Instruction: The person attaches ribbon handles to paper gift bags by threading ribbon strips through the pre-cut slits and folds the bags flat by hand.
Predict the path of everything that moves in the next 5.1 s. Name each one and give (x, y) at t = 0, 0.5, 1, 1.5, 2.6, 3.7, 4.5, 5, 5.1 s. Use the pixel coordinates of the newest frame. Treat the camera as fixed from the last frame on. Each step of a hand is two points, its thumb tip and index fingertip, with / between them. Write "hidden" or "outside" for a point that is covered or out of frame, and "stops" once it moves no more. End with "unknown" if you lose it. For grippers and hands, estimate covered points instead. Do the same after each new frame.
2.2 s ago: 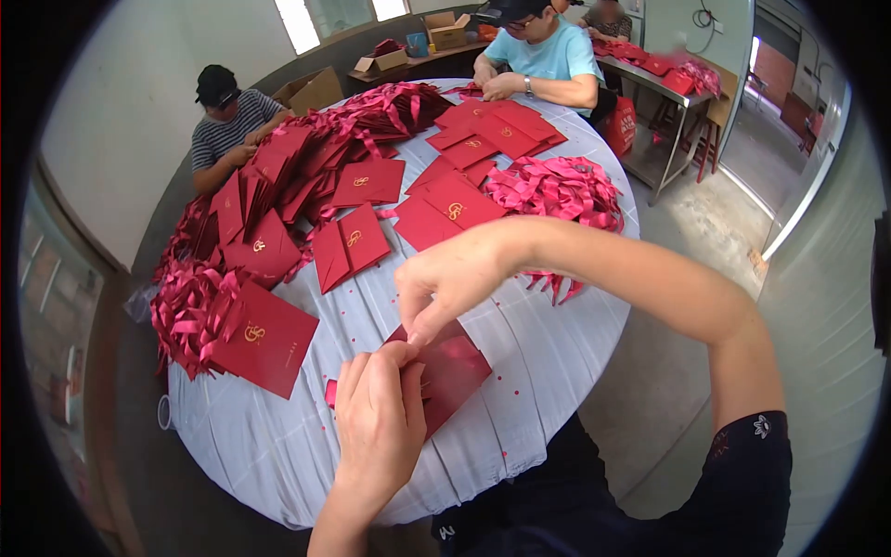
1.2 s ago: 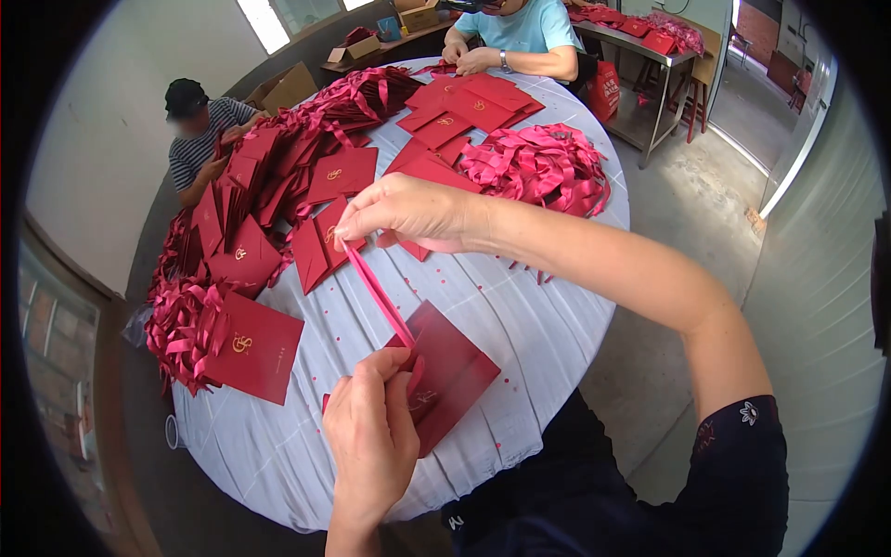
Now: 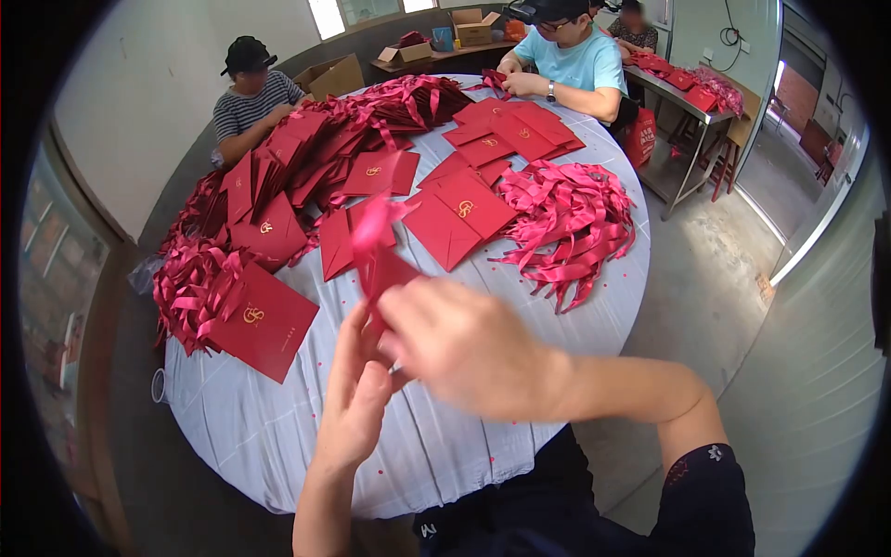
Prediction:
red paper gift bag: (390, 299) (411, 399) (417, 407) (419, 409) (408, 372) (339, 349) (307, 349) (382, 366) (381, 370)
pink satin ribbon: (376, 230) (409, 312) (409, 324) (401, 311) (416, 320) (329, 288) (280, 291) (364, 295) (366, 296)
pink satin ribbon: hidden hidden hidden hidden hidden (463, 313) (468, 324) (396, 344) (390, 348)
left hand: (380, 353)/(376, 304) (337, 381)/(354, 370) (367, 387)/(353, 372) (369, 390)/(355, 371) (336, 388)/(337, 383) (293, 364)/(288, 353) (263, 371)/(261, 358) (330, 360)/(343, 351) (333, 361)/(346, 351)
right hand: (407, 324)/(401, 306) (416, 295)/(428, 316) (419, 302)/(402, 294) (411, 373)/(403, 351) (484, 283)/(480, 270) (508, 303)/(509, 290) (390, 301)/(395, 298) (374, 350)/(370, 342) (371, 350)/(368, 342)

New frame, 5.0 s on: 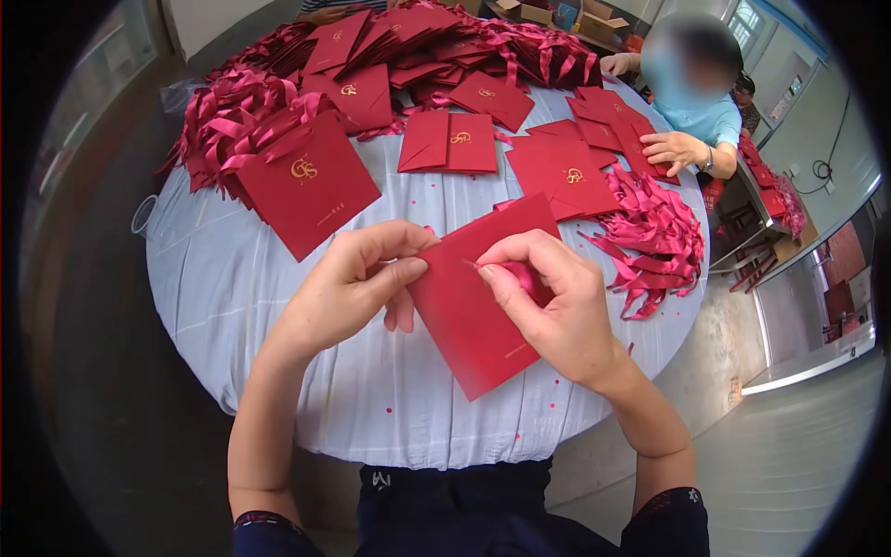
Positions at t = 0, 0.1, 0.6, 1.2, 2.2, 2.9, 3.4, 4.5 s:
red paper gift bag: (480, 295) (477, 299) (477, 281) (507, 255) (513, 322) (552, 303) (558, 298) (467, 288)
pink satin ribbon: (501, 206) (502, 209) (513, 201) (514, 199) (486, 238) (589, 259) (595, 251) (461, 204)
pink satin ribbon: (523, 278) (514, 280) (518, 301) (536, 303) (541, 341) (534, 329) (521, 308) (486, 275)
left hand: (418, 262)/(435, 257) (421, 264)/(439, 259) (448, 284)/(453, 260) (473, 293)/(490, 266) (482, 302)/(483, 272) (494, 310)/(520, 283) (500, 312)/(524, 286) (413, 247)/(407, 238)
right hand: (490, 274)/(490, 262) (486, 272)/(489, 262) (489, 282)/(498, 277) (517, 281)/(525, 278) (519, 274)/(518, 274) (494, 173)/(488, 183) (481, 127)/(474, 138) (567, 308)/(567, 298)

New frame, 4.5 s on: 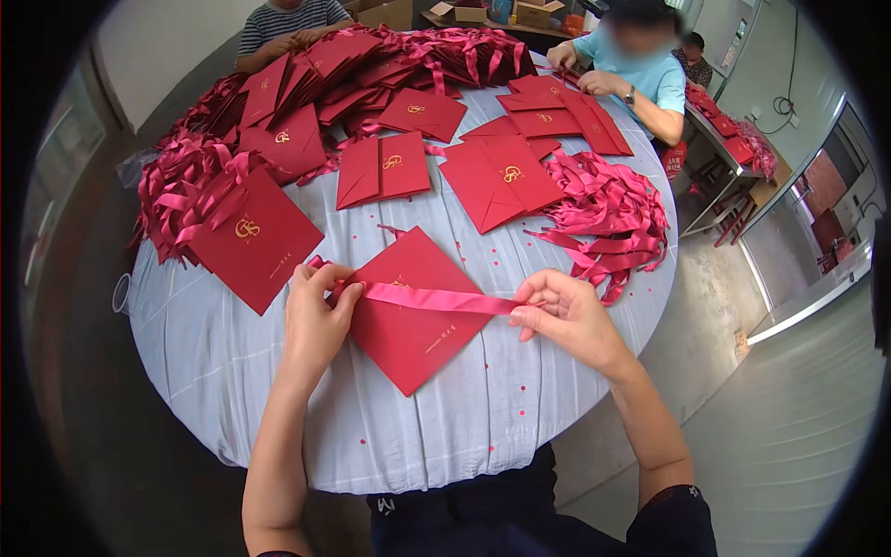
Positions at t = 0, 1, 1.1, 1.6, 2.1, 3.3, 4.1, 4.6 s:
red paper gift bag: (415, 312) (447, 302) (453, 302) (473, 301) (514, 282) (519, 327) (537, 325) (530, 312)
pink satin ribbon: (393, 231) (458, 220) (463, 220) (477, 225) (502, 240) (525, 246) (439, 289) (529, 250)
pink satin ribbon: (425, 298) (462, 332) (468, 332) (491, 337) (548, 323) (539, 336) (541, 336) (535, 277)
left hand: (354, 283)/(348, 276) (428, 269)/(437, 250) (438, 273)/(445, 255) (454, 284)/(462, 262) (495, 305)/(508, 278) (505, 311)/(520, 270) (520, 323)/(536, 305) (504, 302)/(515, 287)
right hand: (513, 315)/(513, 304) (494, 294)/(489, 275) (492, 294)/(489, 279) (495, 289)/(511, 283) (533, 297)/(547, 300) (531, 275)/(545, 280) (514, 263)/(514, 269) (573, 169)/(554, 181)

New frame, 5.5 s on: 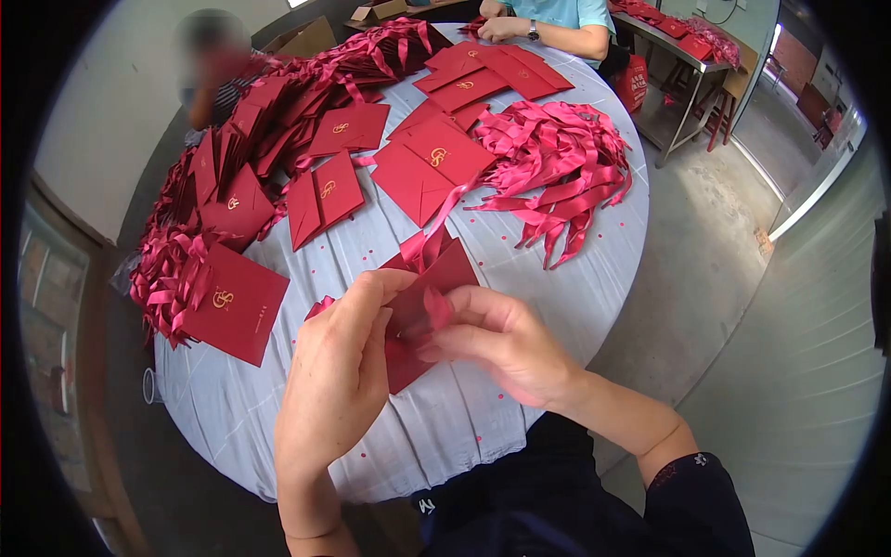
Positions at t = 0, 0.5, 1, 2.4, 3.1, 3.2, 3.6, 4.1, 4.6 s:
red paper gift bag: (411, 317) (416, 314) (440, 320) (409, 320) (425, 321) (425, 318) (415, 333) (437, 328) (406, 384)
pink satin ribbon: (414, 251) (414, 251) (435, 256) (408, 238) (430, 222) (427, 217) (383, 157) (401, 218) (395, 270)
pink satin ribbon: (436, 312) (436, 323) (448, 246) (421, 250) (440, 245) (437, 245) (409, 190) (457, 202) (401, 353)
left hand: (381, 311)/(403, 283) (391, 314)/(403, 288) (422, 323)/(426, 296) (445, 339)/(457, 302) (455, 334)/(460, 310) (457, 334)/(460, 312) (448, 337)/(456, 312) (433, 313)/(414, 290) (296, 364)/(349, 374)
right hand: (442, 332)/(427, 317) (459, 336)/(436, 316) (441, 253)/(440, 245) (411, 275)/(410, 286) (407, 191)/(401, 227) (403, 174)/(402, 221) (385, 129)/(385, 206) (412, 260)/(434, 280) (394, 272)/(417, 298)

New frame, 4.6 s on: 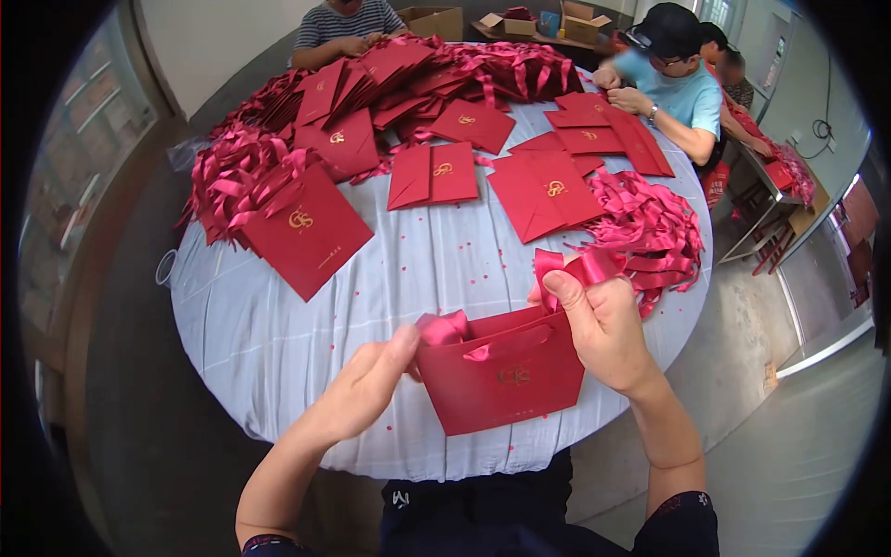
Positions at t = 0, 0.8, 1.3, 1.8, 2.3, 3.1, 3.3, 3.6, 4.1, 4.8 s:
red paper gift bag: (501, 373) (476, 403) (333, 235) (310, 228) stops
red paper gift bag: (433, 174) (433, 174) (433, 174) (433, 174) (437, 173) (446, 203) (474, 272) (467, 283) (446, 303) (409, 385)
pink satin ribbon: (548, 272) (491, 308) (355, 149) (283, 165) hidden hidden hidden hidden hidden hidden
pink satin ribbon: (508, 344) (469, 353) (325, 216) (281, 196) stops
pink satin ribbon: hidden hidden hidden hidden (617, 262) (590, 252) (577, 220) (602, 274) (577, 339) (538, 363)
left hand: (406, 315)/(434, 345) (435, 315)/(450, 334) (257, 203)/(278, 195) (235, 250)/(228, 238) (433, 202)/(414, 167) (435, 237)/(418, 216) (456, 308)/(441, 282) (481, 258)/(518, 242) (462, 263)/(485, 248) (398, 322)/(418, 310)
right hand: (551, 273)/(541, 302) (491, 321)/(498, 329) (356, 150)/(346, 157) (425, 215)/(424, 212) (615, 268)/(617, 257) (592, 249)/(594, 248) (583, 211)/(576, 207) (593, 179)/(576, 177) (537, 279)/(530, 285) (469, 366)/(471, 362)

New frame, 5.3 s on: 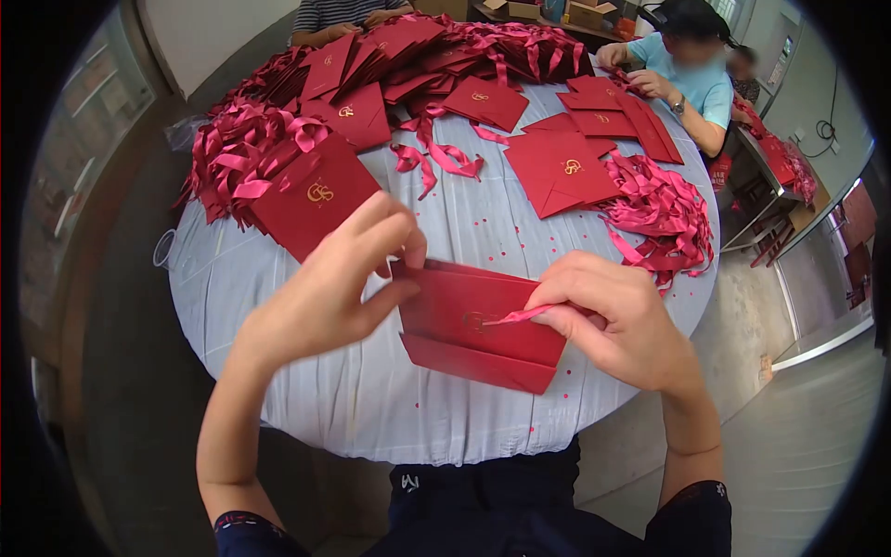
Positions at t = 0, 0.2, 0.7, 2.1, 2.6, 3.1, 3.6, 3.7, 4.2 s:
red paper gift bag: (480, 327) (481, 333) (452, 301) (489, 289) (516, 295) (544, 287) (525, 309) (529, 312) (536, 348)
pink satin ribbon: (557, 312) (544, 326) (552, 304) (523, 309) (528, 325) (544, 319) (547, 394) (546, 395) (543, 417)
left hand: (404, 289)/(409, 263) (417, 330)/(423, 307) (395, 291)/(390, 279) (443, 299)/(450, 278) (468, 317)/(476, 291) (478, 320)/(503, 284) (476, 313)/(486, 296) (471, 313)/(482, 299) (477, 322)/(491, 314)
right hand: (545, 316)/(536, 306) (553, 323)/(544, 316) (557, 307)/(539, 311) (484, 294)/(493, 287) (494, 309)/(507, 312) (502, 306)/(512, 300) (512, 321)/(524, 281) (514, 322)/(526, 288) (530, 304)/(531, 305)

